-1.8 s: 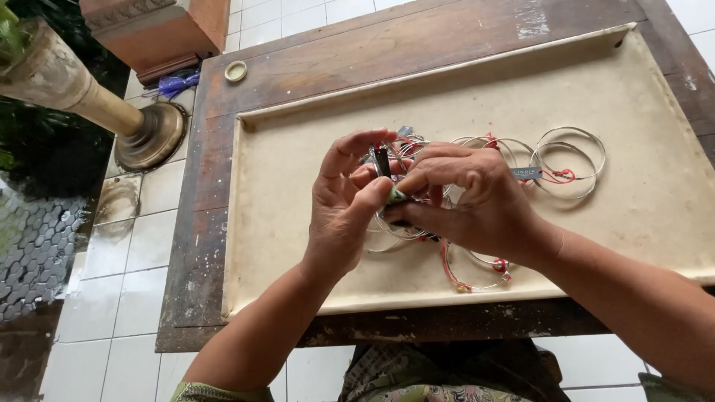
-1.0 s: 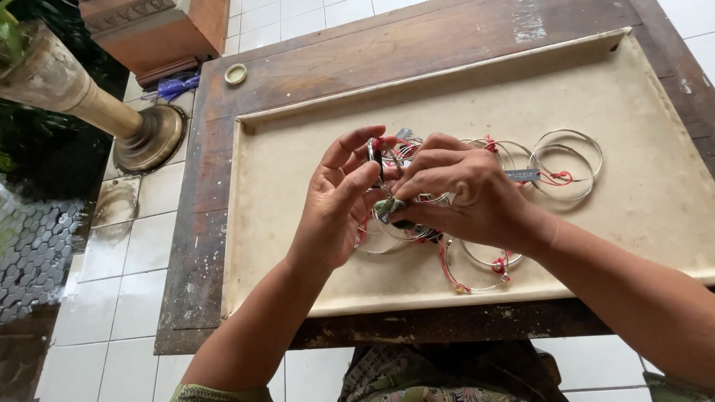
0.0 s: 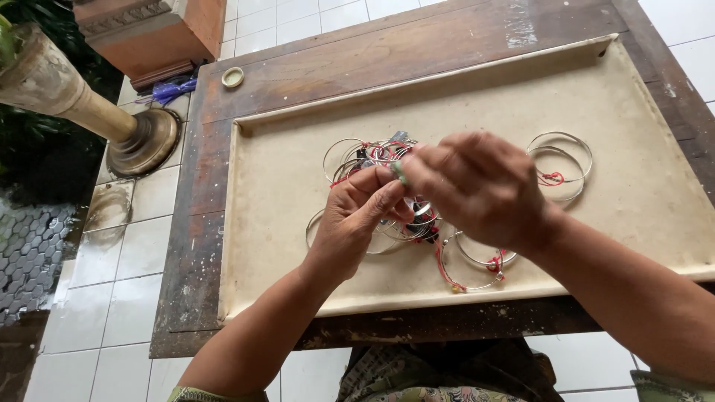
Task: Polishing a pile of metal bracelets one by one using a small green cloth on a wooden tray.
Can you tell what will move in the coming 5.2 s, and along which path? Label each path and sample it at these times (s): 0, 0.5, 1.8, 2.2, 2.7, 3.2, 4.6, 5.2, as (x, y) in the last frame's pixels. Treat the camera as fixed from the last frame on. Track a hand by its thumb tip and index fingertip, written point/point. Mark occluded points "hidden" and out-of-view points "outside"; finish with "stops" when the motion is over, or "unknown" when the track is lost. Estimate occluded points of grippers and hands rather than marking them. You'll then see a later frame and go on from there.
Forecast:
small green polishing cloth: (399, 171) (418, 142) (420, 143) (409, 163) (420, 157) (417, 143) (424, 138) (404, 171)
single silver bangle with black tag: (409, 190) (417, 167) (415, 168) (411, 178) (418, 177) (416, 166) (426, 162) (376, 158)
left hand: (400, 187)/(409, 189) (406, 194)/(413, 199) (404, 193)/(406, 196) (403, 192)/(406, 190) (408, 191)/(419, 196) (407, 189)/(410, 202) (408, 195)/(416, 194) (360, 164)/(360, 127)
right hand: (404, 174)/(405, 166) (422, 143)/(420, 133) (419, 141)/(423, 135) (407, 155)/(411, 150) (413, 146)/(418, 146) (412, 143)/(414, 133) (429, 141)/(427, 128) (402, 168)/(407, 162)

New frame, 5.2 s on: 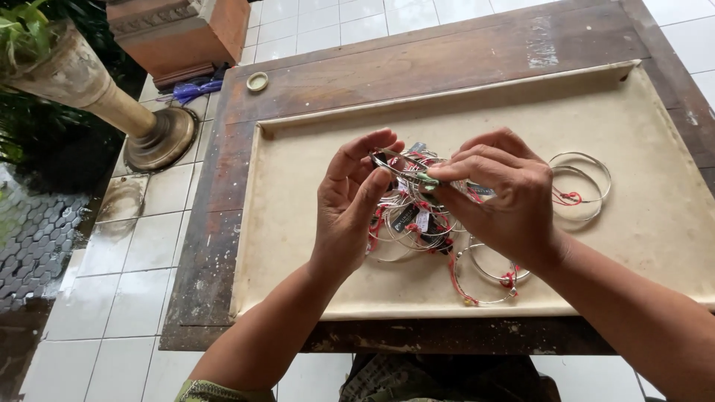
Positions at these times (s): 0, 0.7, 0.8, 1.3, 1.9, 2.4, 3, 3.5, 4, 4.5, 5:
small green polishing cloth: (427, 182) (418, 197) (411, 197) (418, 202) (416, 211) (418, 209) (408, 214) (412, 208) (413, 217) stops
single silver bangle with black tag: (400, 168) (388, 168) (386, 167) (396, 177) (393, 179) (398, 178) (391, 180) (395, 176) stops
left hand: (385, 173)/(387, 137) (378, 165)/(379, 128) (375, 162)/(378, 127) (384, 175)/(386, 146) (372, 164)/(389, 136) (392, 178)/(396, 140) (360, 155)/(395, 137) (401, 186)/(386, 132) (371, 158)/(402, 135) (407, 191)/(389, 139) (394, 186)/(393, 127)
right hand: (424, 179)/(430, 173) (421, 194)/(410, 177) (419, 203)/(400, 174) (416, 210)/(408, 193) (416, 217)/(408, 206) (417, 215)/(408, 196) (406, 215)/(402, 209) (411, 210)/(407, 204) (411, 216)/(403, 208) (405, 215)/(403, 209) (403, 216)/(404, 214)

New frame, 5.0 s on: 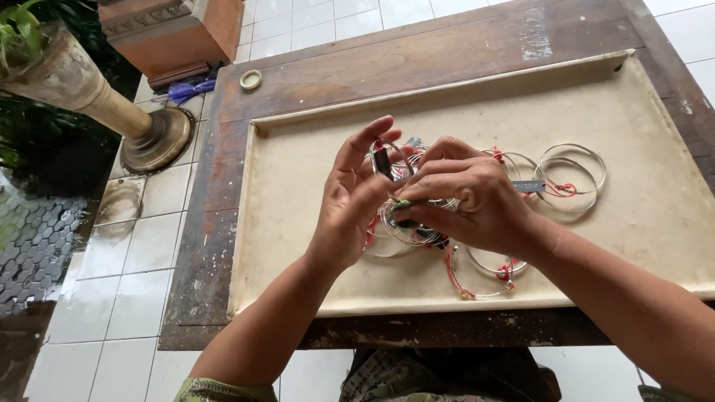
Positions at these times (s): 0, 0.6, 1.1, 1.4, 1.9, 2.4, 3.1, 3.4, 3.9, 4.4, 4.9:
small green polishing cloth: (401, 211) (401, 210) (413, 197) (439, 154) (424, 161) (426, 169) (440, 146) (423, 158) (438, 172) (472, 142) (435, 234)
single silver bangle with black tag: (391, 170) (389, 170) (388, 175) (415, 151) (418, 177) (444, 165) (429, 166) (419, 175) (355, 125) stops
bunch of thin silver bracelets with red string: hidden hidden hidden hidden hidden hidden hidden hidden (413, 168) (462, 133) (466, 121)
left hand: (386, 181)/(385, 122) (388, 177)/(389, 120) (357, 147)/(393, 147) (383, 172)/(402, 172) (410, 190)/(423, 196) (434, 208)/(446, 209) (409, 186)/(427, 193) (409, 185)/(421, 185) (336, 146)/(355, 144) (348, 147)/(365, 146) (349, 145)/(367, 146)
right hand: (396, 210)/(397, 208) (395, 212)/(398, 208) (407, 201)/(409, 193) (438, 147)/(440, 148) (431, 151)/(427, 149) (420, 161)/(416, 172) (442, 146)/(445, 143) (435, 151)/(424, 153) (441, 175)/(428, 172) (478, 148)/(478, 143) (441, 242)/(424, 231)

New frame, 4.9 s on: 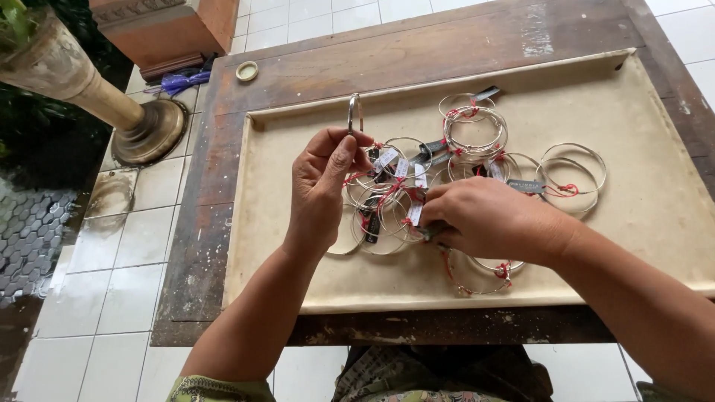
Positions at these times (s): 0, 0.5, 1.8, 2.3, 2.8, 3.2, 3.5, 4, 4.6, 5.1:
small green polishing cloth: (433, 230) (500, 123) (513, 127) (467, 179) (511, 118) (484, 163) (482, 124) (420, 146) (434, 153) (449, 140)
single silver bangle with black tag: (355, 121) (357, 123) (385, 180) hidden hidden hidden hidden hidden hidden hidden
multi-ring silver bangle: hidden hidden (463, 115) (418, 165) (462, 104) (428, 165) (430, 171) (411, 175) (425, 179) (416, 168)
thin silver bracelet with dark tag: hidden (459, 143) (418, 131) stops
left hand: (348, 139)/(367, 140) (353, 141)/(372, 144) (410, 192)/(407, 188) (394, 164)/(390, 156) (389, 164)/(387, 160) (396, 178)/(411, 141) (411, 188)/(409, 181) (415, 186)/(408, 183) (439, 223)/(431, 215) (420, 200)/(409, 196)
right hand: (439, 239)/(423, 227) (499, 127)/(478, 120) (503, 126)/(490, 120) (459, 186)/(441, 184) (502, 115)/(490, 110) (474, 159)/(455, 168) (476, 135)/(478, 109) (432, 166)/(423, 150) (441, 150)/(431, 139) (443, 156)/(437, 119)

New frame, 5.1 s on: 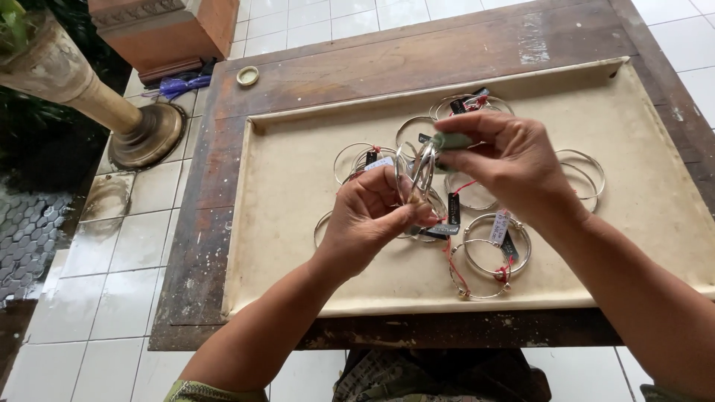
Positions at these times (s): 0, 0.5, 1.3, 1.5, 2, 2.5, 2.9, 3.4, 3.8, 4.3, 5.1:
small green polishing cloth: (449, 146) (416, 172) (424, 164) (422, 167) (471, 146) (419, 201) (434, 210) (445, 161) (447, 136) (458, 119) (446, 173)
multi-ring silver bangle: (417, 174) (398, 169) (417, 185) (408, 180) (414, 190) (418, 187) (392, 213) (407, 167) (411, 148) (385, 152) (420, 167)
left hand: (420, 206)/(410, 201) (415, 201)/(402, 188) (431, 217)/(421, 205) (424, 214)/(414, 204) (387, 170)/(403, 188) (411, 191)/(398, 211) (350, 174)/(344, 201) (355, 146)/(400, 149) (406, 180)/(424, 151) (364, 177)/(371, 165) (391, 171)/(357, 127)
right hand: (443, 162)/(437, 126) (420, 193)/(420, 182) (426, 175)/(434, 173) (430, 178)/(432, 173) (487, 153)/(475, 133) (418, 210)/(415, 197) (433, 216)/(417, 210) (444, 177)/(434, 159) (451, 149)/(440, 135) (456, 129)/(450, 117) (443, 188)/(427, 177)

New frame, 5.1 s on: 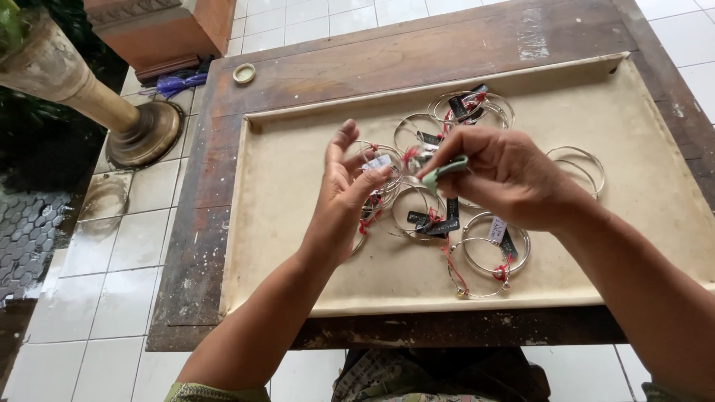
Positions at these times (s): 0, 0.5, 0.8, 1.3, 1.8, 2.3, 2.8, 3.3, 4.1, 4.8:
small green polishing cloth: (445, 171) (456, 156) (477, 107) (446, 139) (417, 154) (418, 149) (412, 162) (419, 154) (431, 137) (418, 169)
multi-ring silver bangle: (418, 165) (428, 194) (417, 190) (404, 178) (409, 184) (416, 182) (415, 193) (433, 174) (427, 180) (394, 149)
left hand: (389, 169)/(355, 125) (415, 189)/(434, 190) (408, 182)/(423, 187) (411, 184)/(412, 180) (414, 189)/(429, 187) (413, 193)/(428, 197) (412, 196)/(428, 208) (435, 210)/(437, 215) (424, 203)/(442, 206) (407, 171)/(411, 166)
right hand: (442, 187)/(426, 176) (455, 171)/(434, 155) (476, 129)/(467, 96) (453, 135)/(455, 119) (435, 170)/(419, 132) (442, 156)/(424, 150) (421, 176)/(417, 162) (427, 153)/(414, 165) (442, 149)/(429, 152) (428, 164)/(399, 174)

